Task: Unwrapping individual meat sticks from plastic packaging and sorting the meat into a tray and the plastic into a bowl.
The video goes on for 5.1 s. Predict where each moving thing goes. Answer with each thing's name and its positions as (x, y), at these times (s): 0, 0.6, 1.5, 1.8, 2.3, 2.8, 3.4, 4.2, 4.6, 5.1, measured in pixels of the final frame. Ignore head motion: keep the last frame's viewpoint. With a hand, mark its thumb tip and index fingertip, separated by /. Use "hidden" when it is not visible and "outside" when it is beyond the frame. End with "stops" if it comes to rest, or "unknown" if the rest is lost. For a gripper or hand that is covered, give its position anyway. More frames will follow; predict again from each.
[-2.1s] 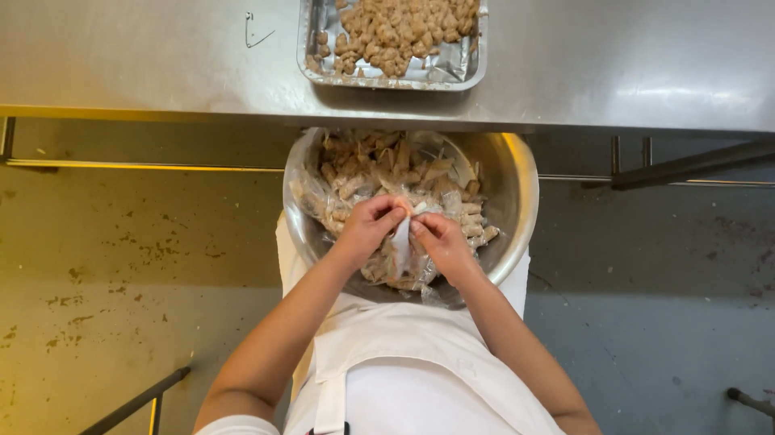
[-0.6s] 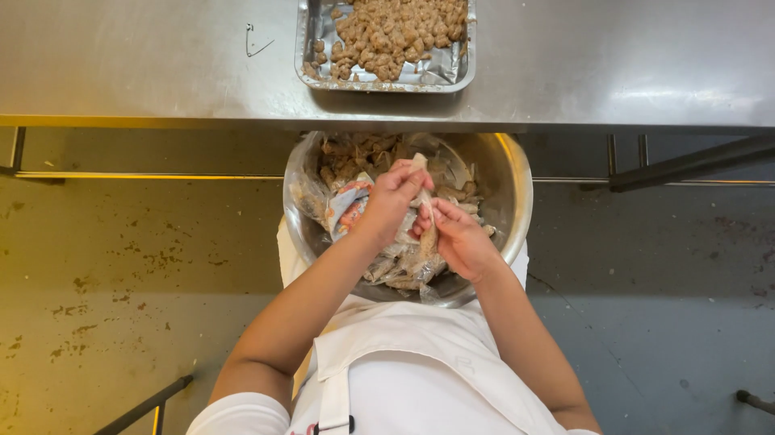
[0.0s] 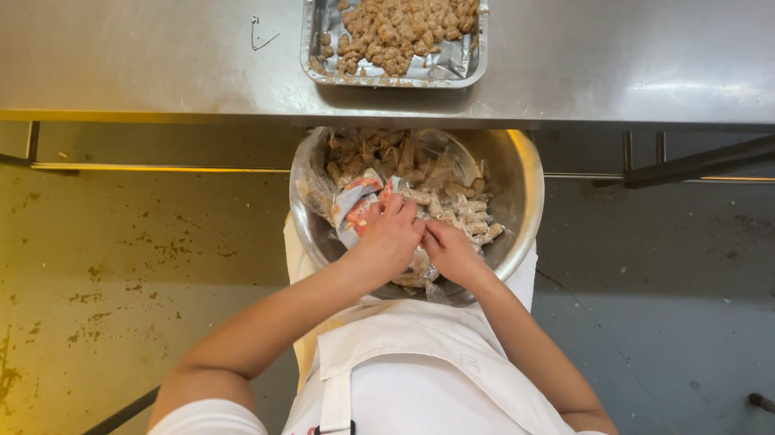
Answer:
floral patterned cloth: (360, 203) (360, 203) (360, 203) (360, 203) (360, 203) (394, 222) (354, 194) (347, 195) stops
plastic-wrapped meat stick: (423, 236) (465, 207) (421, 211) (421, 237) (429, 236) (418, 243) (407, 198) hidden hidden hidden
plastic-wrapped meat stick: hidden hidden hidden hidden hidden hidden hidden (447, 175) (422, 172) (425, 206)
left hand: (417, 234)/(414, 229) (318, 97)/(345, 58) (415, 212)/(417, 201) (414, 240)/(412, 236) (408, 234)/(407, 229) (397, 223)/(397, 199) (399, 209)/(373, 160) (407, 219)/(411, 205) (430, 198)/(426, 183) (410, 147)/(417, 160)
right hand: (422, 234)/(422, 241) (481, 225)/(468, 237) (422, 215)/(422, 209) (423, 232)/(419, 221) (419, 234)/(411, 226) (417, 227)/(409, 230) (414, 201)/(405, 190) (442, 173)/(447, 177) (427, 179)/(423, 175) (429, 203)/(420, 211)

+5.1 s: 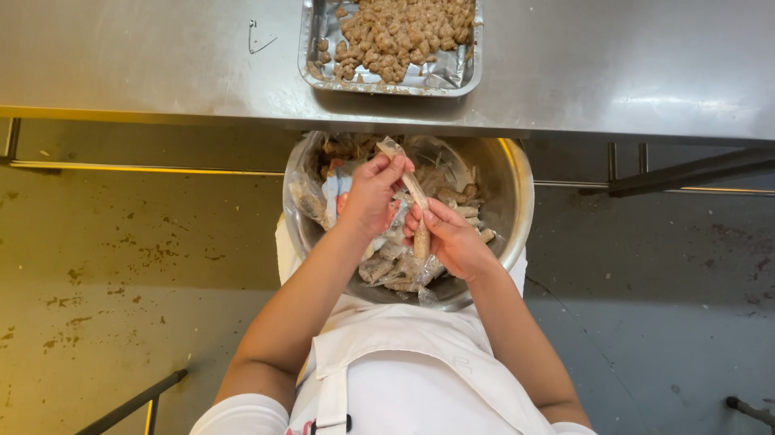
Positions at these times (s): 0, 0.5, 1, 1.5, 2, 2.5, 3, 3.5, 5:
floral patterned cloth: (338, 196) (338, 196) (338, 196) (338, 196) (338, 196) (338, 196) (338, 196) (402, 235) (346, 205)
plastic-wrapped meat stick: (419, 211) (418, 224) (478, 196) (404, 196) (410, 219) (412, 251) (418, 251) (406, 245) hidden
left hand: (405, 154)/(411, 166) (410, 226)/(409, 220) (332, 84)/(358, 42) (408, 215)/(417, 223) (410, 231)/(409, 221) (406, 252)/(406, 245) (406, 222)/(402, 217) (403, 227)/(404, 227) (401, 169)/(407, 190)
right hand: (423, 208)/(414, 216) (419, 226)/(417, 235) (487, 217)/(474, 227) (420, 188)/(417, 189) (415, 226)/(412, 221) (414, 246)/(419, 241) (418, 236)/(408, 239) (411, 240)/(406, 241) (428, 225)/(417, 241)

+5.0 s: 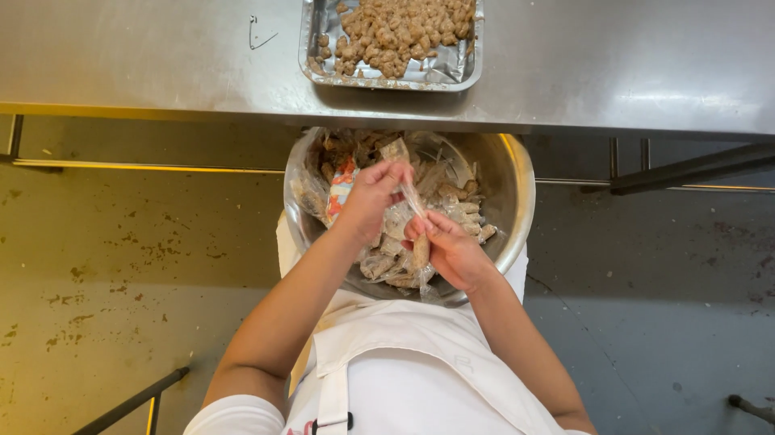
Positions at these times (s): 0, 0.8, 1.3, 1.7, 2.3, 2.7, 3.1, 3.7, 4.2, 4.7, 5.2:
open safety pin: (257, 37) (266, 49) (422, 194) (354, 138) (270, 68) stops
plastic-wrapped meat stick: (419, 225) (435, 203) (433, 201) (436, 204) (429, 228) (455, 217) (428, 213) (439, 227) (422, 223) (414, 237) (421, 239)
left hand: (399, 162)/(406, 183) (287, 96)/(272, 66) (418, 202)/(415, 204) (373, 133)/(378, 129) (423, 216)/(435, 201) (391, 155)/(388, 138) (427, 205)/(435, 209) (437, 231)/(445, 195) (422, 210)/(426, 205) (409, 236)/(407, 232) (412, 236)/(413, 233)
right hand: (427, 217)/(416, 234) (437, 219)/(430, 218) (436, 193)/(429, 192) (444, 196)/(436, 199) (432, 215)/(423, 217) (473, 229)/(462, 242) (426, 216)/(434, 222) (432, 218)/(431, 215) (414, 228)/(419, 219) (417, 231)/(419, 221) (417, 240)/(414, 232)

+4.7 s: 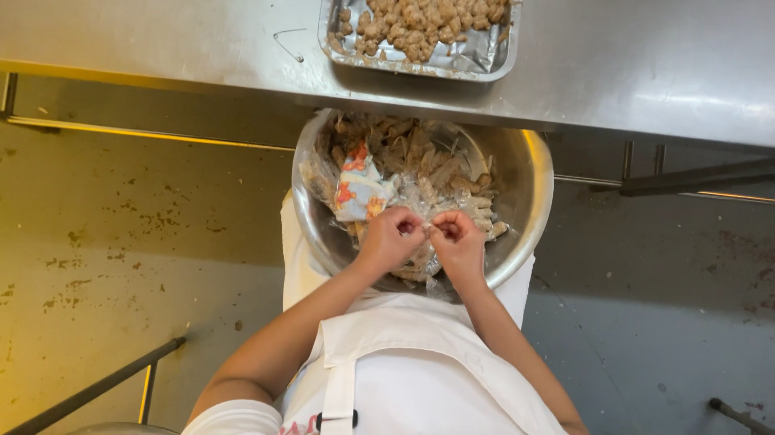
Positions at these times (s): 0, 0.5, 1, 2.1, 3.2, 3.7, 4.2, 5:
floral patterned cloth: (360, 187) (360, 187) (416, 199) (355, 200) stops
plastic-wrapped meat stick: hidden hidden hidden hidden (439, 218) (442, 230) (486, 197) (455, 190)
left hand: (422, 233)/(420, 227) (426, 233)/(426, 230) (414, 206)/(414, 191) (419, 121)/(417, 96) (402, 140)/(405, 128) (436, 231)/(431, 225) (377, 96)/(388, 42) (478, 217)/(479, 225)
right hand: (431, 228)/(433, 218) (429, 236)/(426, 228) (432, 218)/(424, 218) (458, 171)/(472, 148) (444, 216)/(432, 224) (443, 229)/(442, 237) (491, 210)/(480, 208) (455, 194)/(463, 181)

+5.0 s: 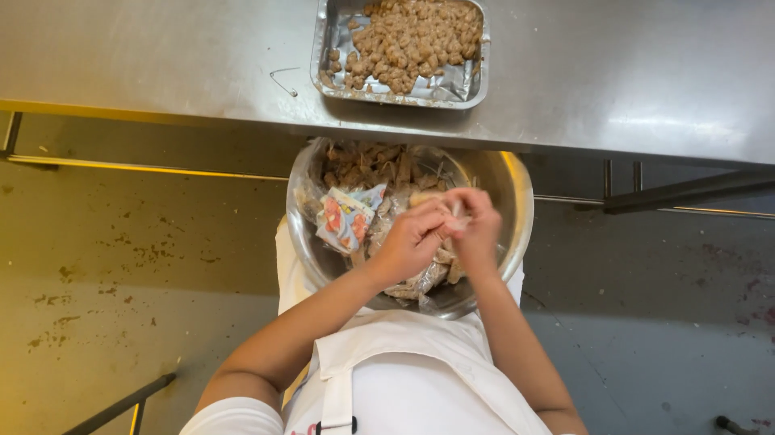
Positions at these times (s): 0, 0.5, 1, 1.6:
plastic-wrapped meat stick: (438, 205) (428, 226) (404, 230) (420, 207)
left hand: (459, 228)/(461, 236) (418, 225)/(423, 237) (408, 205)/(412, 213) (318, 146)/(324, 142)
right hand: (439, 210)/(446, 198) (425, 208)/(421, 208) (417, 216)/(417, 214) (434, 200)/(433, 198)

